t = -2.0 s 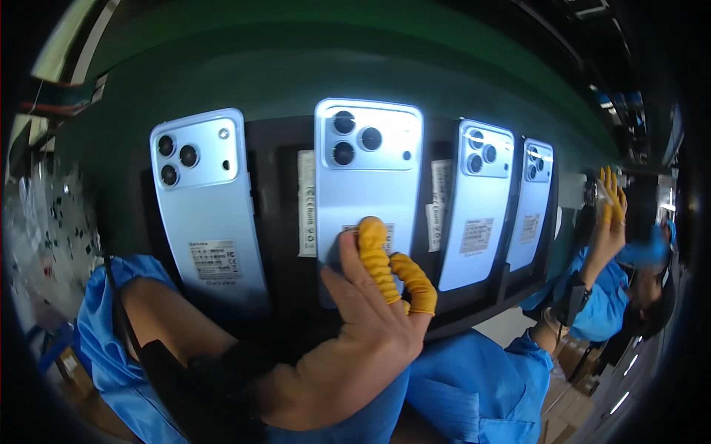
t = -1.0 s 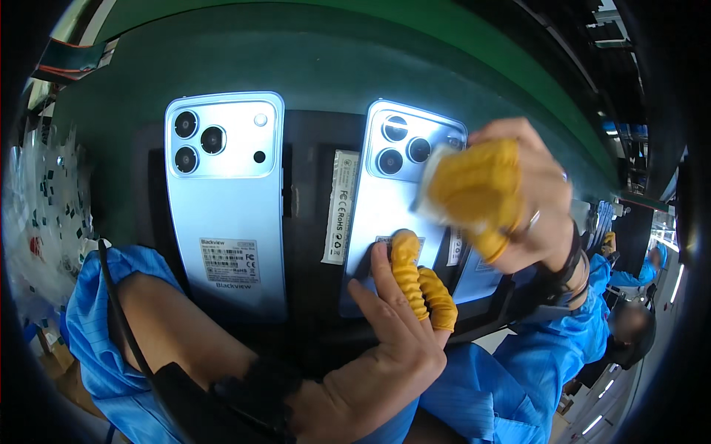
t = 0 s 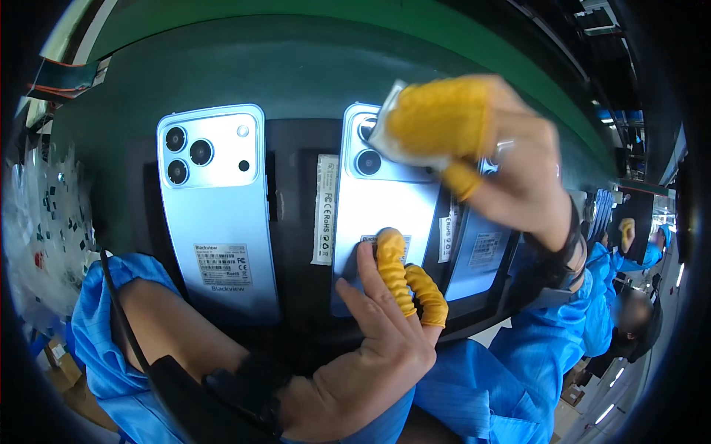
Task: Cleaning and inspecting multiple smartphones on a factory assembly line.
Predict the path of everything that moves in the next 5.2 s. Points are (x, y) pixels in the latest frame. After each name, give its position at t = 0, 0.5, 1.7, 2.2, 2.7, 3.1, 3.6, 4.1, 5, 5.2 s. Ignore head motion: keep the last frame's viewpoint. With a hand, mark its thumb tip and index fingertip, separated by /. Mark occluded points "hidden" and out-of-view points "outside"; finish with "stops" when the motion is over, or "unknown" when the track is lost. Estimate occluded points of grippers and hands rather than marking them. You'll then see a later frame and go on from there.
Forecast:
white cleaning wipe: (391, 124) (440, 143) (424, 217) (436, 174) (408, 189) (379, 134) (369, 117) (449, 102) (589, 278) (596, 313)
black foam tray: (322, 233) (322, 233) (322, 233) (322, 233) (322, 233) (322, 233) (322, 233) (322, 233) (322, 233) (384, 221)
left hand: (394, 302)/(398, 285) (404, 304)/(394, 281) (416, 305)/(404, 280) (418, 304)/(424, 262) (418, 297)/(428, 273) (419, 299)/(426, 273) (409, 302)/(413, 279) (407, 293)/(413, 273) (125, 222)/(115, 184) (136, 212)/(159, 181)
right hand: (450, 159)/(431, 140) (477, 161)/(457, 139) (461, 242)/(446, 229) (472, 187)/(460, 166) (445, 228)/(445, 225) (424, 199)/(418, 186) (427, 171)/(439, 162) (479, 149)/(472, 129) (590, 286)/(605, 287) (594, 320)/(614, 323)

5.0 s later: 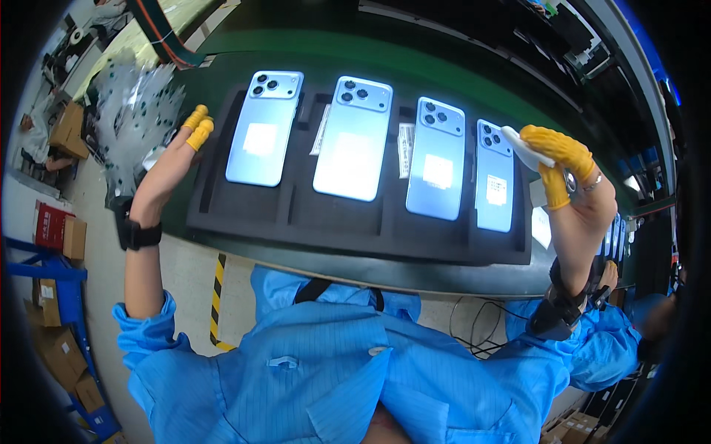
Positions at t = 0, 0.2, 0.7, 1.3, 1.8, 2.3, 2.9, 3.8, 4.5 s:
white cleaning wipe: (524, 149) (549, 172) (453, 92) (315, 70) (295, 82) (292, 94) (294, 106) (273, 97) (317, 116)
black foam tray: (372, 178) (373, 180) (386, 198) stops
left hand: (207, 127)/(202, 120) (214, 130)/(232, 129) (209, 102)/(203, 59) (304, 222)/(318, 200) (314, 219)/(322, 197) (315, 223)/(323, 201) (317, 226)/(325, 203) (317, 217)/(325, 192) (314, 216)/(325, 195)
right hand: (541, 168)/(541, 144) (562, 193)/(573, 167) (479, 118)/(475, 65) (329, 66)/(314, 57) (323, 91)/(309, 83) (317, 111)/(299, 95) (312, 132)/(299, 121) (305, 106)/(300, 100) (334, 136)/(322, 129)

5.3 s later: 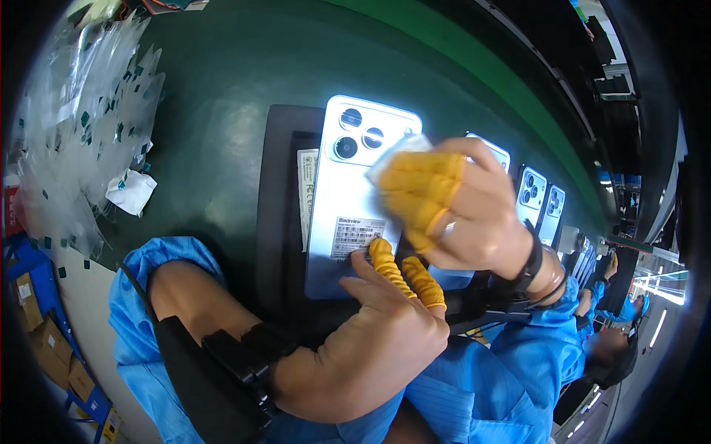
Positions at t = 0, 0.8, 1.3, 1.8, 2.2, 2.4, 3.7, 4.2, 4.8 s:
white cleaning wipe: (396, 159) (408, 128) (346, 104) (562, 213) (591, 253) (588, 237) (590, 253) stops
light blue smartphone: (360, 200) (360, 200) (360, 200) (360, 200) (360, 200) (360, 200) (359, 293) (381, 236) (410, 214)
light blue smartphone: (469, 216) (469, 216) (469, 216) (469, 216) (469, 216) (469, 216) (498, 308) (495, 258) (475, 233)
left hand: (396, 299)/(402, 271) (389, 303)/(399, 271) (397, 297)/(403, 265) (390, 303)/(401, 276) (381, 291)/(377, 260) (366, 289)/(359, 259) (318, 325)/(309, 262) (351, 267)/(293, 99) (407, 144)/(401, 113)
right hand: (416, 222)/(421, 214) (441, 162)/(426, 144) (396, 157)/(384, 144) (566, 236)/(580, 222) (596, 260)/(602, 250) (590, 247)/(595, 239) (495, 310)/(536, 270) (497, 257)/(566, 187) (520, 169)/(500, 120)

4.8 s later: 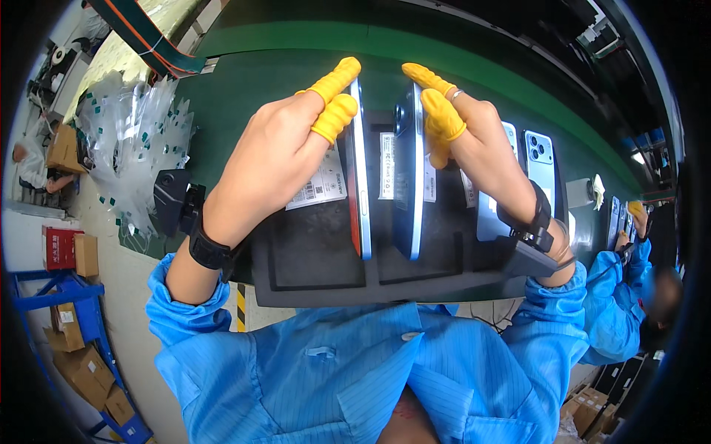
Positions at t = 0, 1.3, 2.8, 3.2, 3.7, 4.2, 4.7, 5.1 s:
light blue smartphone: (357, 169) (282, 165) (336, 185) stops
light blue smartphone: (409, 169) (509, 157) (393, 183) stops
light blue smartphone: (497, 189) (497, 189) (500, 183) (504, 242) (479, 158) (498, 165) (477, 140) (494, 117)
light blue smartphone: (540, 178) hidden (555, 194) (577, 231) (545, 176) (531, 168) (541, 170) (564, 159)
left hand: (325, 115)/(329, 102) (257, 108)/(308, 85) (471, 201)/(495, 122) (457, 240)/(509, 204) (485, 143)/(474, 92) (506, 115)/(513, 95) (494, 105)/(471, 84) (467, 80)/(478, 93)
right hand: (420, 103)/(409, 81) (524, 126)/(472, 76) (547, 202)/(575, 147) (559, 247)/(594, 199) (554, 154)/(570, 125) (551, 125)/(539, 105) (556, 150)/(555, 124) (579, 150)/(569, 153)

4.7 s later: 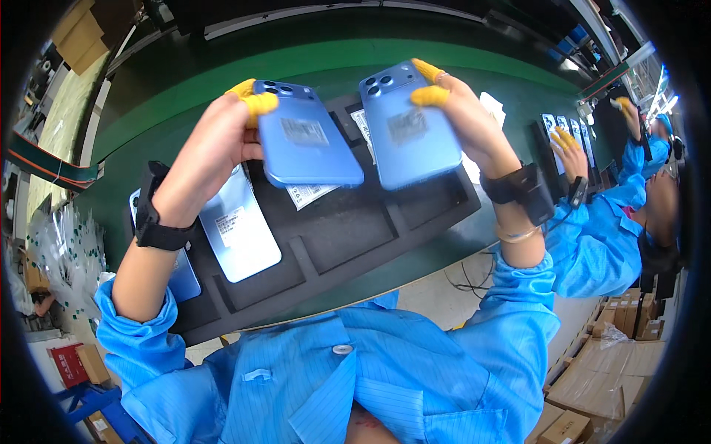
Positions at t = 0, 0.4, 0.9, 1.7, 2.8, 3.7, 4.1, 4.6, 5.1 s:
light blue smartphone: (169, 255) (169, 255) (169, 255) (169, 255) (100, 231) (133, 177) (213, 57) (354, 30) (354, 30)
light blue smartphone: (237, 222) (237, 222) (237, 222) (237, 222) (191, 185) (197, 135) (282, 43) (399, 29) (399, 29)
light blue smartphone: (306, 135) (305, 104) (299, 160) (307, 163) (290, 105) (260, 104) (336, 37) (435, 32) (435, 32)
light blue smartphone: (410, 125) (418, 100) (421, 133) (376, 146) (403, 115) (333, 80) (388, 33) (442, 27) (442, 27)
black foam tray: (306, 216) (306, 216) (306, 216) (306, 216) (241, 165) (236, 138) (304, 56) (397, 33) (397, 33)
light blue smartphone: hidden hidden hidden hidden (332, 194) (332, 194) (332, 194) (332, 194) (324, 214)
left hand: (279, 97)/(275, 85) (242, 91)/(264, 94) (266, 116)/(259, 86) (121, 288)/(115, 266) (105, 276)/(95, 252) (98, 215)/(108, 202) (170, 64)/(183, 55) (307, 123)/(314, 109) (309, 196)/(303, 163)
right hand: (410, 95)/(411, 67) (432, 78)/(417, 89) (437, 107)/(419, 54) (391, 215)/(378, 186) (457, 149)/(472, 120) (441, 78)/(449, 49) (484, 183)/(500, 140) (444, 171)/(457, 145) (426, 174)/(434, 160)

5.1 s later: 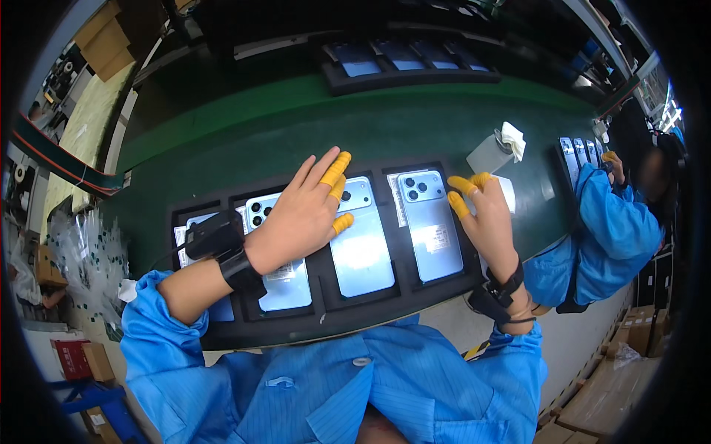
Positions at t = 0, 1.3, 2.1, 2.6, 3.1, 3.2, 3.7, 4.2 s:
light blue smartphone: (211, 272) (211, 272) (207, 274) (196, 241) (201, 234) stops
light blue smartphone: (279, 255) (279, 255) (288, 262) (286, 225) (270, 221) stops
light blue smartphone: (359, 236) (348, 214) stops
light blue smartphone: (430, 225) (430, 198) (420, 195) stops
clear protective film: (223, 284) (223, 284) (216, 279) (206, 246) (209, 243) (209, 246) (219, 119) (256, 227)
left hand: (343, 218)/(337, 187) (214, 207)/(218, 192) (205, 223)/(204, 213) (196, 236)/(189, 219) (200, 295)/(194, 284) (198, 283)/(186, 274) (234, 288)/(220, 263) (258, 282)/(257, 273)
right hand: (453, 200)/(460, 187) (425, 152)/(419, 123) (278, 219)/(288, 198) (278, 184)/(281, 155) (227, 289)/(212, 259) (221, 283)/(214, 260) (251, 143)/(242, 123) (289, 272)/(276, 252)

